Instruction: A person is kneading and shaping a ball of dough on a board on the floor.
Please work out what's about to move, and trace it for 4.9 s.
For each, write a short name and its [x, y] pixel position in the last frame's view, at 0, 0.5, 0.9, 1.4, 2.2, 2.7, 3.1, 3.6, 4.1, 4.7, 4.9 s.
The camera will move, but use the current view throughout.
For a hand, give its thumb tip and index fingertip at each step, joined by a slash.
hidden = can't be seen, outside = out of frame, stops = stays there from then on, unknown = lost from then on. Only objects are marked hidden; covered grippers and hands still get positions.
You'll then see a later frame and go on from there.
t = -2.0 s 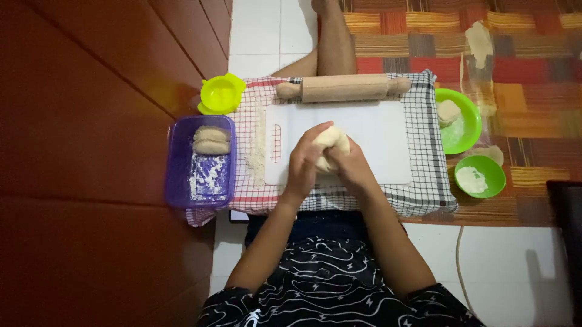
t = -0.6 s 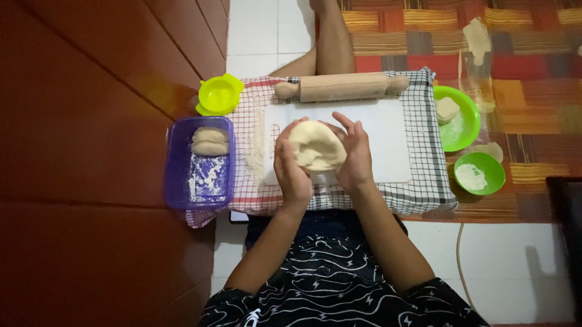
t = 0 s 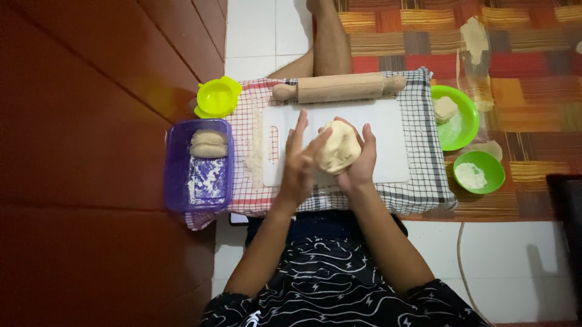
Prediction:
large pale dough ball: [336, 147] [330, 156] [323, 163] [324, 171] [304, 153] [314, 162] [318, 167] [329, 169] [330, 182] [350, 152] [345, 137]
left hand: [306, 160]/[332, 128] [325, 138]/[333, 113] [308, 133]/[336, 135] [312, 137]/[341, 117] [260, 139]/[287, 131] [273, 145]/[300, 139] [289, 144]/[311, 143] [312, 137]/[343, 133] [340, 155]/[350, 162] [309, 130]/[324, 115] [347, 153]/[338, 127]
right hand: [369, 127]/[340, 119] [347, 134]/[335, 114] [360, 129]/[351, 108] [325, 152]/[348, 106] [315, 160]/[309, 139] [346, 156]/[324, 163] [356, 144]/[332, 168] [342, 153]/[357, 104] [326, 163]/[317, 118] [381, 118]/[353, 132] [374, 95]/[350, 104]

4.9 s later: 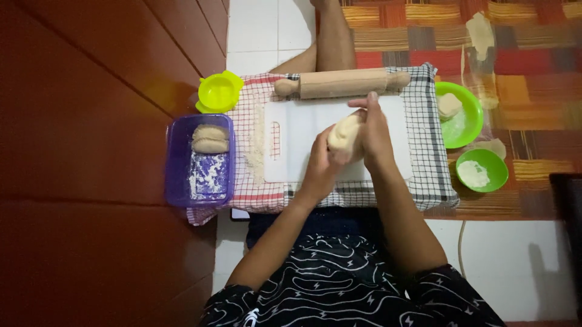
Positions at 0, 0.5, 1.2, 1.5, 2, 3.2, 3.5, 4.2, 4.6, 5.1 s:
large pale dough ball: [346, 136] [328, 137] [325, 121] stops
left hand: [349, 152]/[339, 126] [332, 126]/[322, 119] [325, 122]/[322, 128] [333, 118]/[326, 124] [334, 112]/[328, 118] [328, 103]/[326, 102] [331, 107]/[325, 106] [324, 100]/[317, 120] [335, 150]/[328, 150] [335, 213]/[335, 197]
right hand: [377, 94]/[352, 103] [342, 114]/[343, 106] [338, 96]/[335, 95] [352, 89]/[350, 89] [342, 92]/[339, 91] [337, 92]/[333, 89] [338, 92]/[335, 93] [343, 86]/[340, 89] [348, 81]/[346, 81] [329, 171]/[324, 128]

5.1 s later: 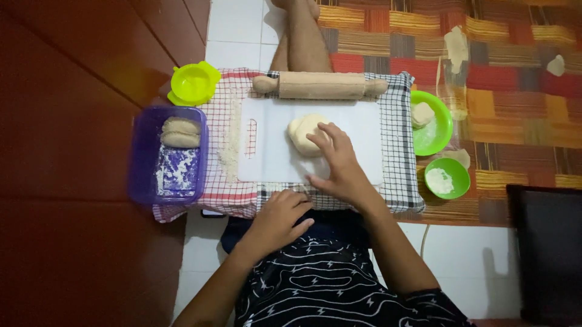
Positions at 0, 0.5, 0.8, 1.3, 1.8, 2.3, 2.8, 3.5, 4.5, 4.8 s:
left hand: [312, 221]/[312, 205] [314, 222]/[312, 206] [314, 221]/[312, 207] [308, 217]/[311, 202] [245, 111]/[255, 98] [238, 126]/[235, 98] [210, 122]/[220, 84] [188, 141]/[201, 85] [209, 153]/[212, 86] [207, 153]/[206, 86]
right hand: [308, 179]/[307, 135] [305, 183]/[315, 137] [305, 180]/[315, 136] [314, 138]/[324, 104] [292, 114]/[299, 84] [241, 125]/[235, 111] [243, 150]/[232, 136] [236, 171]/[230, 148] [245, 166]/[233, 141] [246, 157]/[233, 137]

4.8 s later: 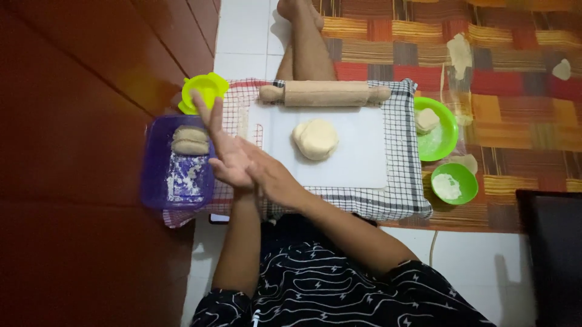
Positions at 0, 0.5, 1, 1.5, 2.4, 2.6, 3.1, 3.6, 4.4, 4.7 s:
left hand: [213, 159]/[212, 94] [217, 163]/[226, 101] [220, 150]/[216, 94] [217, 156]/[207, 112] [216, 151]/[226, 104] [217, 166]/[229, 131] [233, 143]/[227, 109] [282, 182]/[262, 148] [205, 174]/[225, 128] [190, 176]/[204, 124]
right hand: [250, 162]/[238, 143] [251, 156]/[239, 135] [247, 170]/[242, 140] [248, 186]/[240, 153] [253, 183]/[244, 152] [239, 152]/[234, 122] [244, 147]/[232, 142] [261, 107]/[242, 91] [306, 97]/[264, 89] [258, 135]/[249, 116]

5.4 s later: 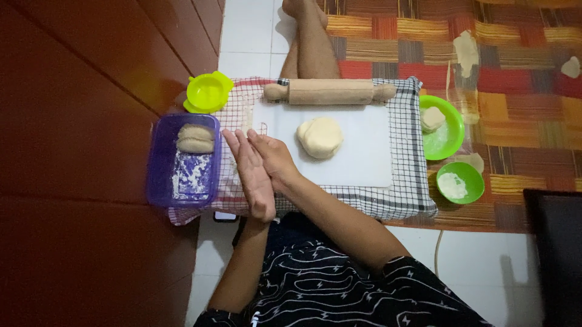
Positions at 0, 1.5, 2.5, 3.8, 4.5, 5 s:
left hand: [265, 207]/[239, 136] [191, 182]/[204, 126] [280, 192]/[217, 129] [256, 137]/[231, 115] [241, 131]/[242, 131] [298, 136]/[299, 120]
right hand: [253, 134]/[246, 143] [252, 128]/[244, 131] [237, 145]/[230, 136] [245, 158]/[236, 133] [309, 143]/[304, 145] [454, 164]/[454, 160]

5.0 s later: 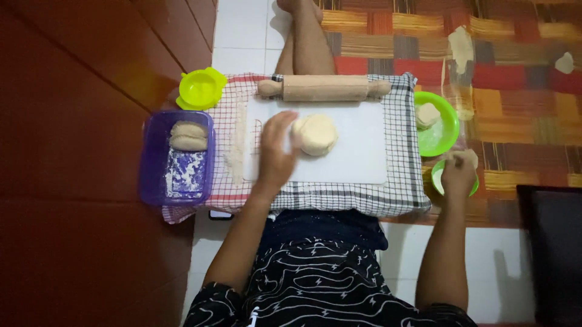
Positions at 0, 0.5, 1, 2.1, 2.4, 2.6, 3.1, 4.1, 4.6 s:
left hand: [296, 132]/[297, 115] [330, 155]/[328, 115] [331, 155]/[329, 118] [332, 157]/[329, 118] [313, 138]/[307, 111] [300, 132]/[304, 110] [300, 126]/[310, 109] [292, 127]/[304, 110] [293, 125]/[303, 110]
right hand: [452, 160]/[452, 156] [449, 174]/[452, 173] [441, 180]/[443, 178] [437, 184]/[435, 184] [455, 172]/[453, 178] [456, 136]/[457, 127] [323, 123]/[320, 115] [304, 155]/[301, 120] [309, 154]/[309, 119]

